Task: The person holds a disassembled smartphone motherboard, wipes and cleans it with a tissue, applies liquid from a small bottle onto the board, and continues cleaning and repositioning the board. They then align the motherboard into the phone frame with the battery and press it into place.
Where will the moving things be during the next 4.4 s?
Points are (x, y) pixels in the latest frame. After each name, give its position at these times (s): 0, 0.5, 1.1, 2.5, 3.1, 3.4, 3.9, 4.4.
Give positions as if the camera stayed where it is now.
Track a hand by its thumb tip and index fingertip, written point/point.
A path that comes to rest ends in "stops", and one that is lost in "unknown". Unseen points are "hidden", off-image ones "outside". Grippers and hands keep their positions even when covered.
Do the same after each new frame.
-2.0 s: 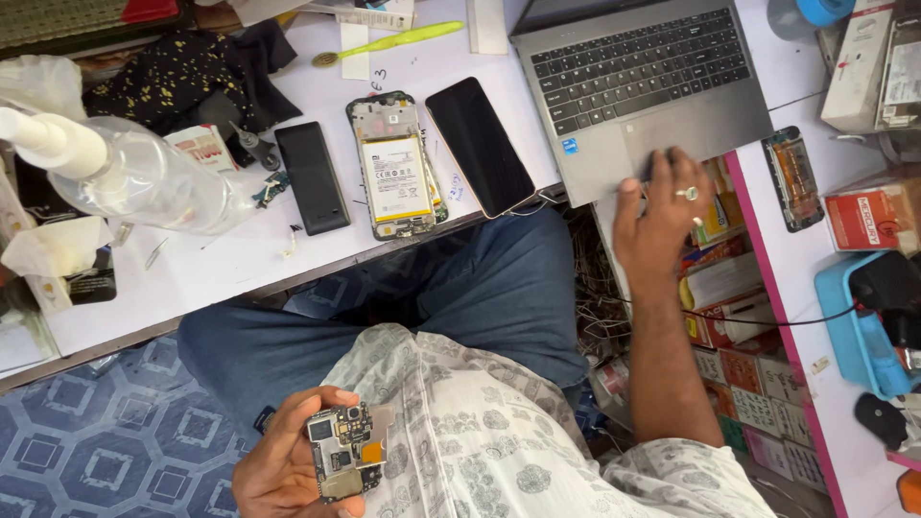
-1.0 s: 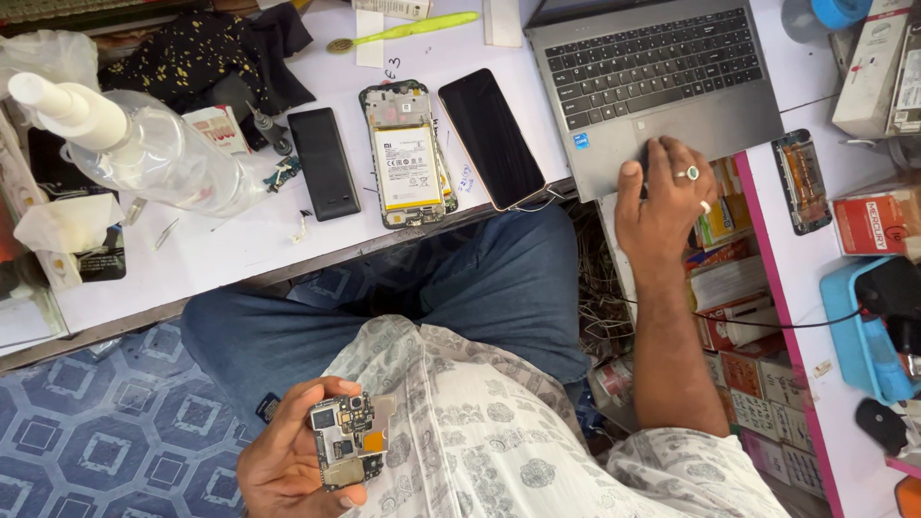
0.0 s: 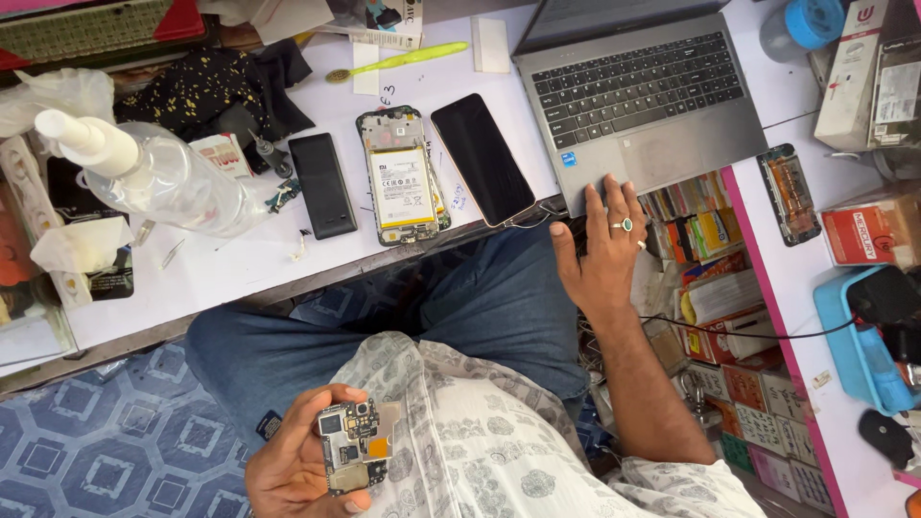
smartphone motherboard: (353, 446) (347, 441) (319, 455) (311, 443) (282, 453) (282, 453) (316, 429) (316, 435)
left hand: (366, 491)/(324, 391) (361, 486)/(321, 388) (335, 512)/(292, 399) (326, 517)/(214, 441) (327, 499)/(212, 443) (318, 495)/(212, 444) (346, 474)/(213, 433) (260, 483)/(243, 452)
right hand: (556, 224)/(591, 188) (554, 223)/(580, 195) (454, 307)/(449, 316) (393, 425)/(384, 410) (327, 441)/(324, 426) (311, 491)/(303, 455) (366, 420)/(352, 387) (372, 433)/(360, 406)

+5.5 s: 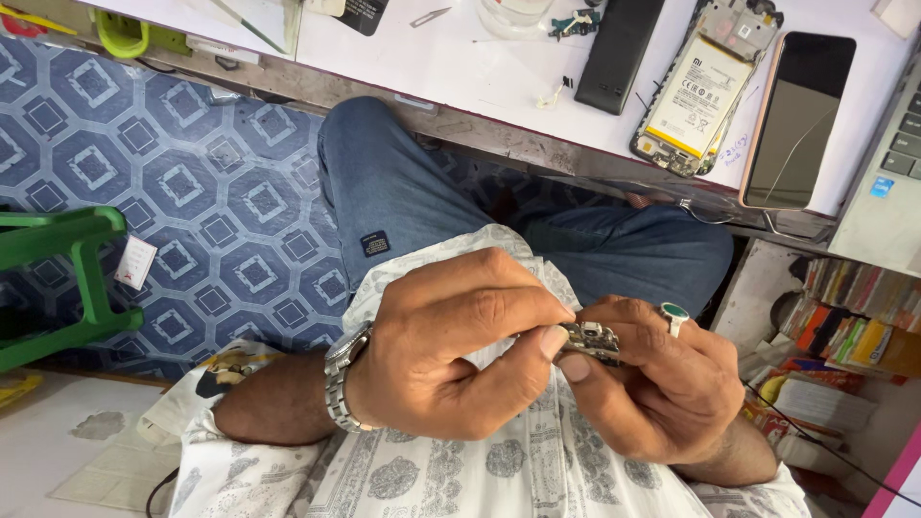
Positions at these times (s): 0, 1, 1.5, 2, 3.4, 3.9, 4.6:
smartphone motherboard: (589, 341) (594, 358) (593, 357) (595, 352) (605, 359) (594, 362) (591, 372)
left hand: (550, 335)/(563, 308) (542, 348)/(563, 321) (544, 341)/(560, 324) (561, 348)/(566, 324) (571, 382)/(590, 353) (573, 410)/(572, 382) (558, 403)/(574, 393)
right hand: (570, 356)/(586, 334) (602, 353)/(616, 325) (600, 353)/(616, 331) (595, 346)/(618, 330) (600, 393)/(644, 361) (591, 390)/(627, 360) (588, 381)/(629, 377)

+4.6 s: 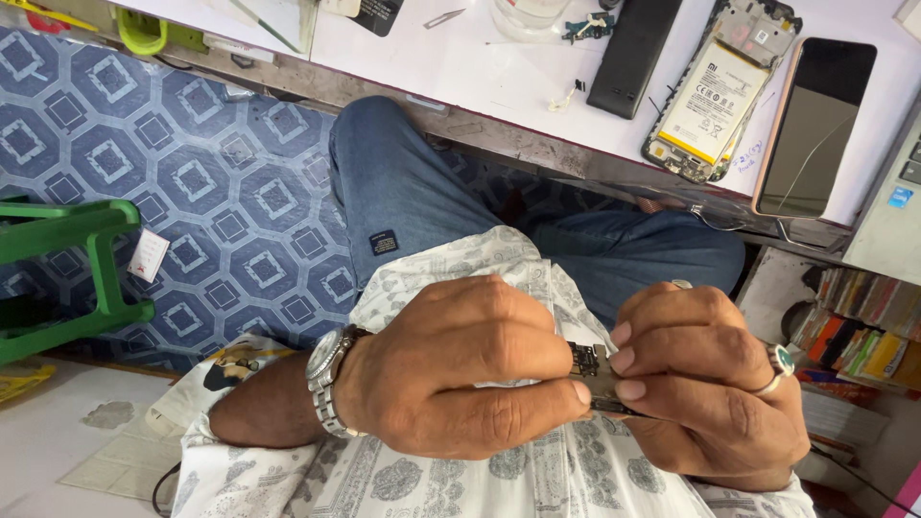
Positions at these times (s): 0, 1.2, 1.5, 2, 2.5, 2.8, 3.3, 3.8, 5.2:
smartphone motherboard: (597, 377) (595, 334) (589, 346) (587, 360) (614, 340) (608, 348) (594, 307) (610, 277) (595, 290)
small shield cover with yellow and pink pads: hidden (578, 327) (578, 347) (583, 360) hidden hidden hidden (588, 270) (531, 294)
left hand: (563, 407)/(579, 398) (549, 340)/(565, 297) (550, 360)/(575, 316) (560, 373)/(583, 330) (562, 357)/(569, 338) (570, 356)/(577, 334) (580, 310)/(561, 286) (582, 290)/(577, 249) (513, 338)/(528, 348)
right hand: (594, 387)/(635, 383) (642, 337)/(616, 301) (623, 333)/(594, 304) (612, 339)/(581, 316) (619, 353)/(648, 321) (616, 360)/(659, 344) (605, 307)/(637, 298) (616, 295)/(620, 268) (631, 292)/(621, 268)

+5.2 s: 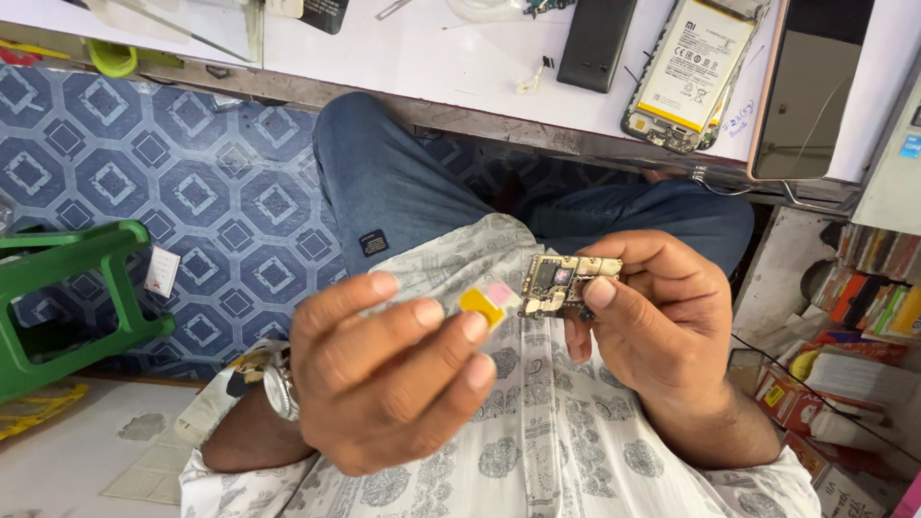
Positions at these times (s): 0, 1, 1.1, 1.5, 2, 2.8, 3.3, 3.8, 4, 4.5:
smartphone motherboard: (568, 285) (580, 271) (582, 274) (580, 281) (541, 332) (459, 309) (395, 339) (361, 346) (369, 348) (448, 352)
small shield cover with yellow and pink pads: (488, 302) (429, 88) (427, 66) stops
white tissue: hidden hidden hidden hidden hidden outside outside outside (332, 141) outside
left hand: (475, 349)/(484, 363) (419, 114)/(437, 104) (424, 91)/(439, 80) (462, 213)/(445, 166) (511, 401)/(507, 292) (430, 355)/(434, 249) (358, 368)/(382, 280) (326, 375)/(347, 289) (332, 376)/(356, 288) (406, 379)/(434, 290)
right hand: (607, 284)/(593, 260) (628, 278)/(625, 259) (630, 283)/(626, 264) (629, 292)/(627, 273) (591, 348)/(599, 300) (570, 279)/(561, 250) outside outside (248, 88)/(249, 81) outside

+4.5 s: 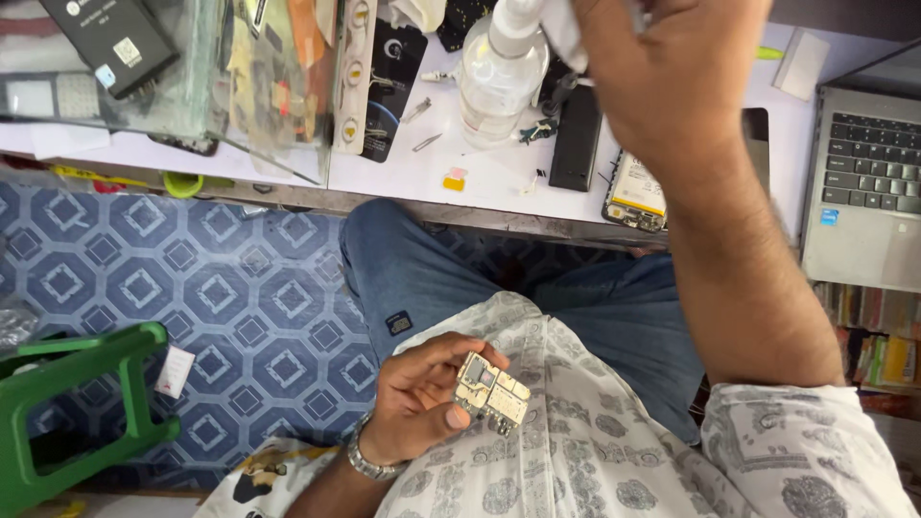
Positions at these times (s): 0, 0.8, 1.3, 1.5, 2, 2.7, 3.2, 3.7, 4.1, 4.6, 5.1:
smartphone motherboard: (492, 391) (479, 377) (474, 368) (473, 362) (479, 368) (476, 371) (484, 384) (530, 402) (532, 401) stops
white tissue: (567, 35) (565, 48) (569, 50) (568, 51) (584, 62) (605, 76) (557, 342) (565, 405) (563, 399) (550, 398) (589, 396)
left hand: (461, 415)/(477, 342) (453, 397)/(468, 329) (449, 388)/(463, 323) (448, 384)/(464, 321) (452, 391)/(469, 324) (450, 392)/(466, 326) (446, 405)/(480, 328) (508, 442)/(533, 349) (517, 444)/(535, 349) (513, 428)/(528, 347) (496, 392)/(536, 340)
right hand: outside/(598, 11) outside outside outside unknown

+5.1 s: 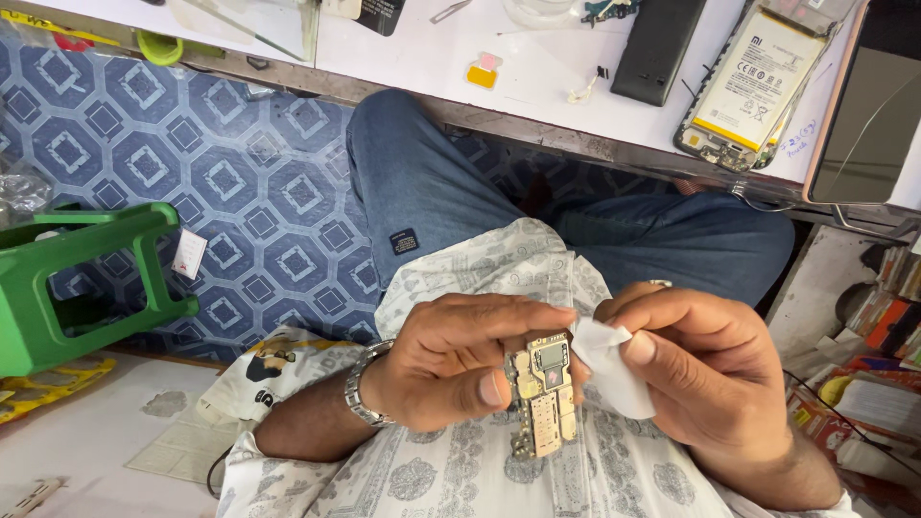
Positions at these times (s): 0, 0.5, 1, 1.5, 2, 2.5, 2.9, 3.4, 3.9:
smartphone motherboard: (543, 393) (538, 348) (520, 354) (521, 366) (526, 360) (534, 379) (542, 392) (543, 386) (534, 354)
white tissue: (610, 366) (601, 350) (584, 337) (543, 357) (554, 353) (563, 381) (577, 399) (623, 379) (620, 348)
left hand: (499, 386)/(563, 317) (491, 324)/(559, 284) (483, 373)/(554, 297) (490, 349)/(561, 318) (476, 377)/(569, 300) (496, 428)/(586, 336) (501, 439)/(596, 359) (494, 425)/(597, 348) (487, 401)/(580, 312)
right hand: (644, 347)/(615, 341) (633, 342)/(609, 329) (608, 334)/(602, 316) (550, 363)/(546, 350) (540, 355)/(548, 350) (567, 360)/(556, 380) (592, 392)/(588, 400) (664, 396)/(643, 384) (653, 329)/(641, 323)

